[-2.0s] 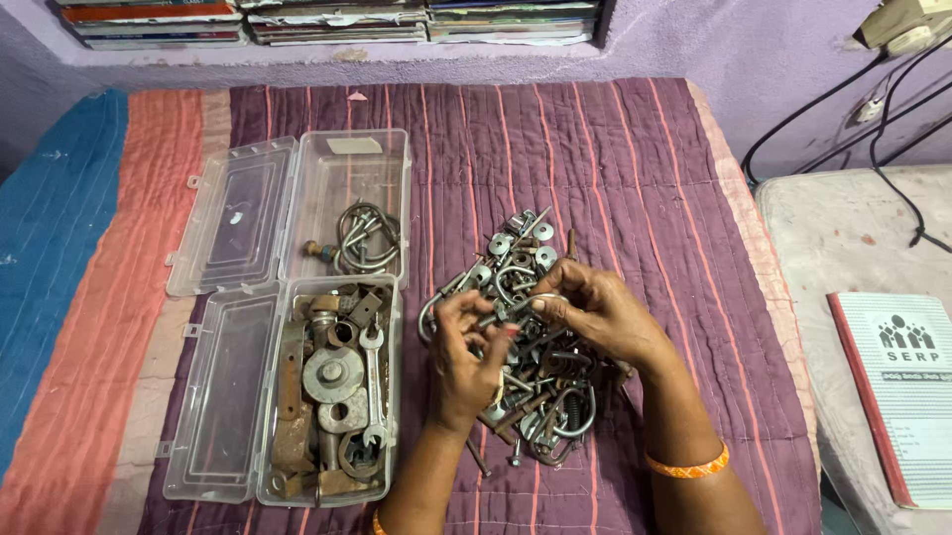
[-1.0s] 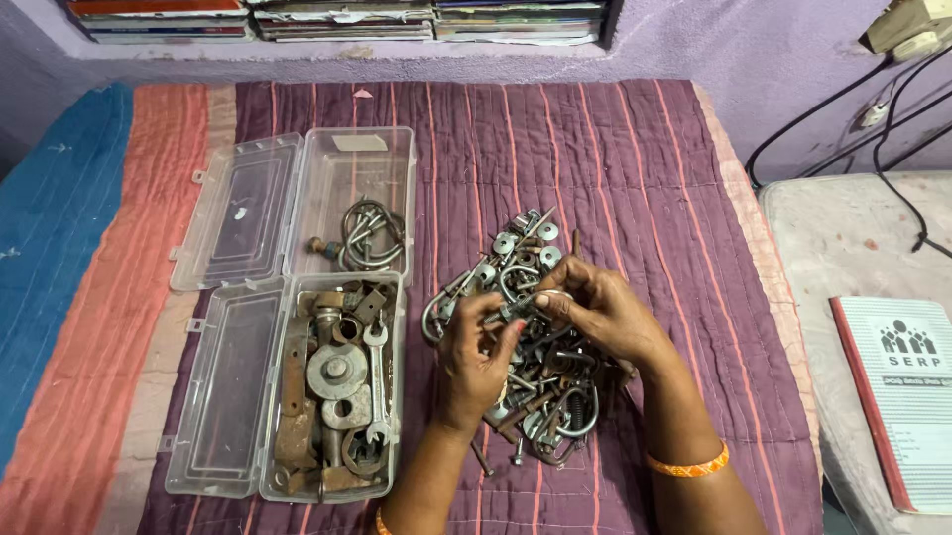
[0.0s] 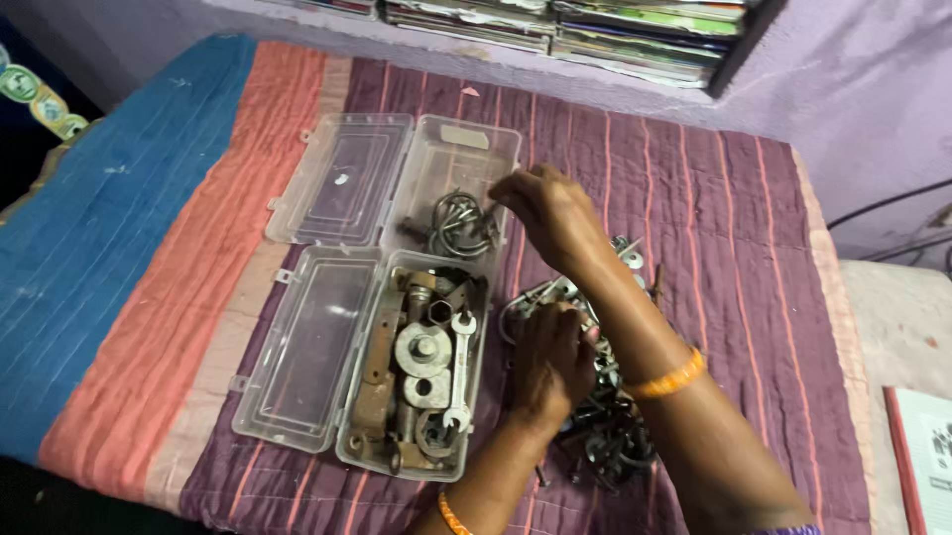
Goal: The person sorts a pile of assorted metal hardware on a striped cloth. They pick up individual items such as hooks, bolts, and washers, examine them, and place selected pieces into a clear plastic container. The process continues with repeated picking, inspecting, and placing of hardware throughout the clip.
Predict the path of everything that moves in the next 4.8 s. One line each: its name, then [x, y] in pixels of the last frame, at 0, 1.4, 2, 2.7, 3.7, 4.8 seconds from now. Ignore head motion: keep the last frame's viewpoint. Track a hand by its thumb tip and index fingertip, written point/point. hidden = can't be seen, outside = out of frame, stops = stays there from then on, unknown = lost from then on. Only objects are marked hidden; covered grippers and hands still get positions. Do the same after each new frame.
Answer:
steel U-bolt with nut: [488, 218] [469, 234] stops
thin rusty bolt: hidden [643, 329] [665, 317] [639, 347] [488, 234] hidden
left hand: [595, 330]/[582, 321] [544, 320]/[551, 309] [562, 319]/[567, 306] [560, 309]/[562, 298] [578, 324]/[574, 298] [554, 310]/[562, 299]
right hand: [501, 195]/[498, 190] [646, 329]/[645, 321] [681, 316]/[663, 313] [655, 353]/[639, 342] [491, 242]/[491, 241] [611, 403]/[597, 372]

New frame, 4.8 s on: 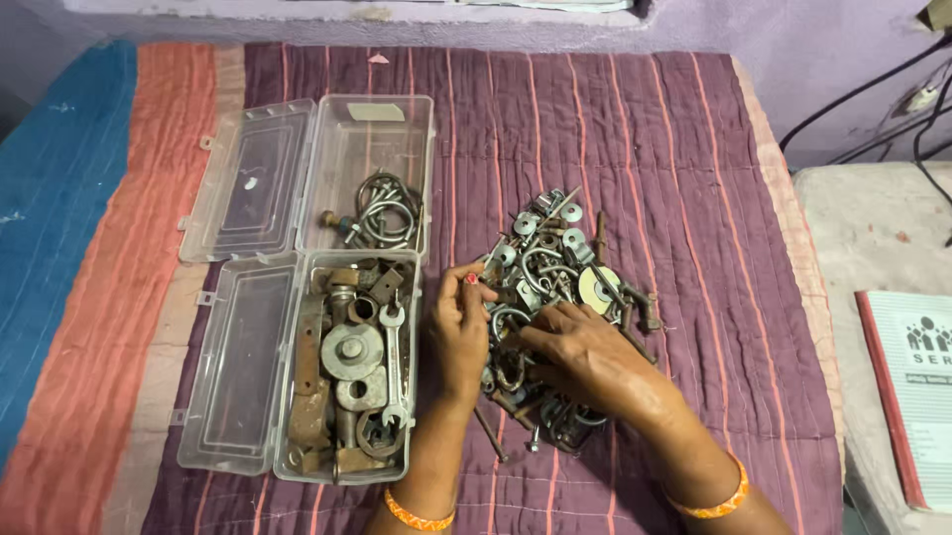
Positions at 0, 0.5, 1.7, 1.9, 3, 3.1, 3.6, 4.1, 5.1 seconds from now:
yellowish curved metal hook: [510, 372] [505, 380] [309, 272] [319, 269] [318, 279] stops
steel U-bolt: hidden hidden hidden hidden [600, 344] [597, 347] [601, 339] [528, 300] [530, 294]
left hand: [474, 283]/[483, 270] [485, 282]/[494, 285] [512, 287]/[502, 281] [515, 291]/[509, 283] [492, 276]/[494, 278] [495, 279]/[494, 278] [510, 297]/[511, 293] [527, 309]/[510, 284] [510, 302]/[510, 290]
right hand: [535, 372]/[517, 343] [530, 382]/[508, 366] [306, 275]/[312, 260] [313, 273]/[322, 263] [606, 373]/[601, 337] [596, 364]/[599, 331] [619, 351]/[610, 316] [545, 299]/[541, 287] [546, 297]/[544, 285]

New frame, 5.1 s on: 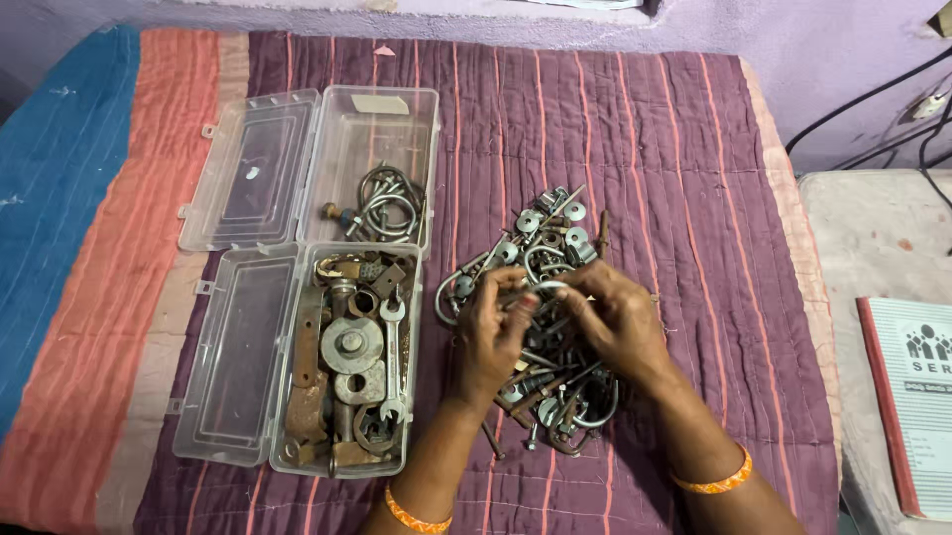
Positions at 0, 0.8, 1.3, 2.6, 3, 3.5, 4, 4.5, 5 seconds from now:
clear plastic box with U-bolts: [373, 168] [373, 168] [373, 168] [373, 168] [373, 168] [377, 165] [466, 129] [594, 92] [726, 167]
steel U-bolt: [544, 288] [541, 294] [538, 292] [404, 176] [390, 188] [390, 188] hidden hidden hidden
left hand: [526, 297]/[526, 284] [512, 293]/[516, 298] [502, 288]/[514, 281] [553, 318]/[549, 304] [540, 319]/[543, 313] [549, 319]/[542, 294] [547, 312]/[543, 298] [553, 309]/[542, 307] [548, 307]/[538, 305]
right hand: [563, 292]/[561, 280] [552, 298]/[551, 288] [553, 295]/[550, 279] [423, 170]/[411, 158] [451, 172]/[458, 171] [436, 156]/[452, 156] [532, 139]/[529, 133] [639, 141]/[658, 115] [763, 222]/[767, 214]

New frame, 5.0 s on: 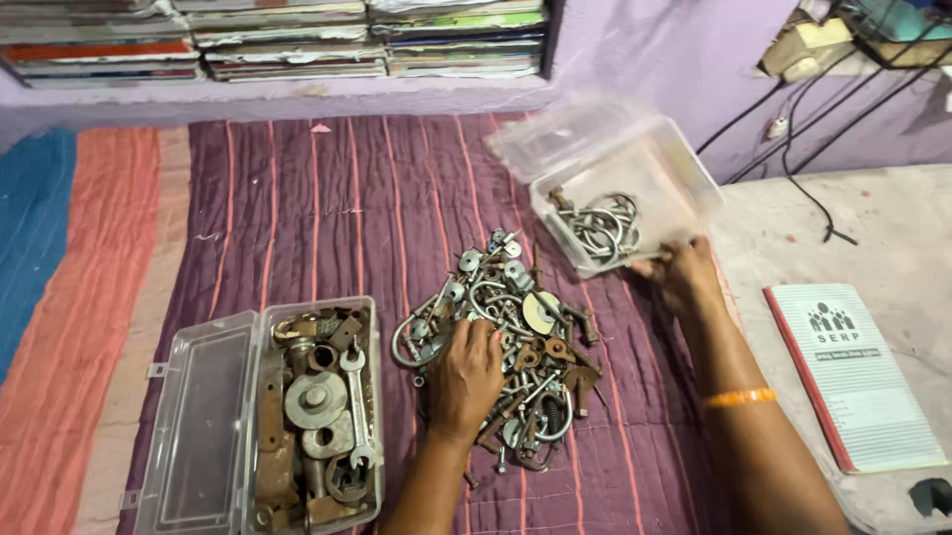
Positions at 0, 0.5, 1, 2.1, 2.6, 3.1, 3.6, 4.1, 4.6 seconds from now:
clear plastic box with U-bolts: [628, 199] [658, 255] [660, 269] stops
large steel U-bolt: [553, 416] [553, 416] [553, 416] [550, 389] [507, 312] [514, 321] [514, 318] [515, 316] [534, 304]
left hand: [497, 334]/[488, 334] [491, 334]/[484, 330] [469, 327]/[469, 314] [470, 333]/[472, 326] [482, 341]/[483, 320] [478, 338]/[502, 345] [477, 337]/[499, 338] [476, 342]/[491, 334] [445, 466]/[438, 436]
right hand: [668, 241]/[671, 235] [676, 308]/[676, 305] [657, 340]/[662, 330] [567, 385]/[565, 377] [530, 313]/[526, 312] [534, 319]/[534, 314] [535, 319]/[536, 313] [539, 316]/[538, 312] [556, 306]/[556, 301]

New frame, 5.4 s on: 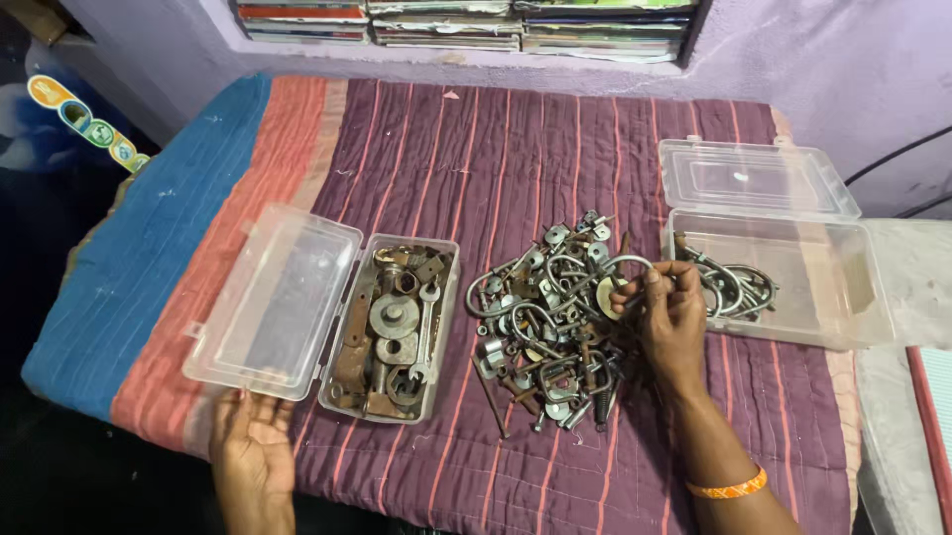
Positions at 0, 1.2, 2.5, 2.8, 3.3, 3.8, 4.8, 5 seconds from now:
large steel U-bolt: [626, 266] [618, 276] [595, 279] [592, 280] [584, 276] [591, 288] stops
steel U-bolt with nuts: hidden hidden hidden hidden hidden [744, 264] [769, 251] [815, 262]
left hand: [240, 394]/[246, 379] [583, 302]/[582, 272] [574, 298]/[567, 286] [565, 293]/[570, 275] [562, 290]/[570, 294] [561, 292]/[575, 297] stops
right hand: [651, 273]/[650, 271] [637, 279]/[634, 274] [618, 293]/[622, 284] [612, 293]/[619, 284] [714, 289]/[732, 288] [753, 273]/[757, 262] [773, 263]/[778, 246] [826, 276]/[826, 258]

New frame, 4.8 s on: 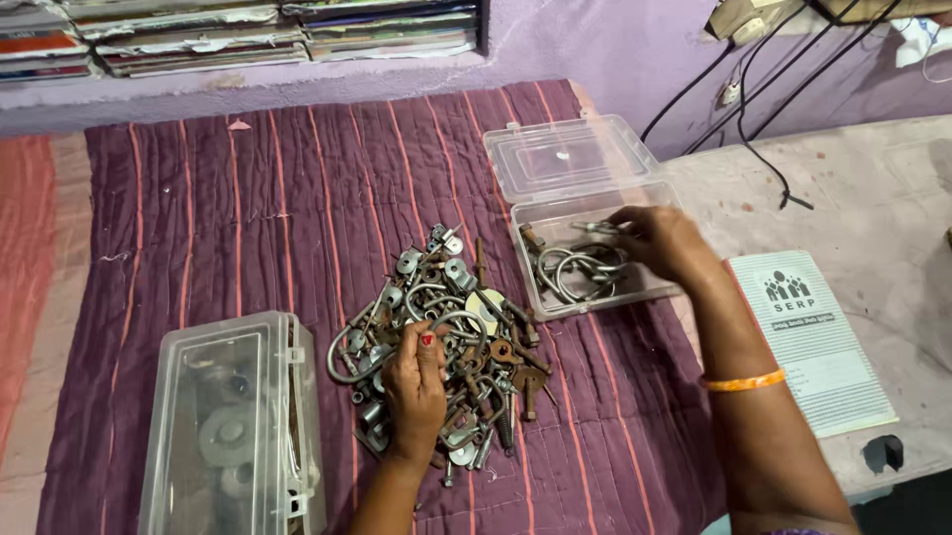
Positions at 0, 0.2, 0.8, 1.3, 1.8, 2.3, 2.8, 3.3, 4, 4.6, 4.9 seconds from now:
large steel U-bolt: [461, 320] [463, 321] [471, 329] [457, 306] [462, 307] [458, 311] [458, 310] [457, 313] [604, 218] [644, 252] [644, 252]
steel U-bolt with nuts: [607, 232] [644, 228] [645, 250] stops
left hand: [429, 333]/[447, 332] [430, 334]/[450, 334] [431, 338]/[454, 341] [437, 333]/[427, 322] [429, 330]/[441, 323] [421, 330]/[430, 325] [428, 337]/[419, 322] [436, 336]/[423, 326] [388, 322]/[398, 303] [418, 328]/[430, 322] [443, 337]/[449, 330]
right hand: [613, 239]/[612, 221] [655, 237]/[651, 220] [496, 325]/[486, 294] [474, 311]/[463, 309] [481, 309]/[477, 315] [478, 314]/[474, 320] [478, 313]/[476, 322] [476, 316]/[472, 322] [612, 226]/[617, 218] [462, 384]/[466, 354] [466, 362]/[476, 348]

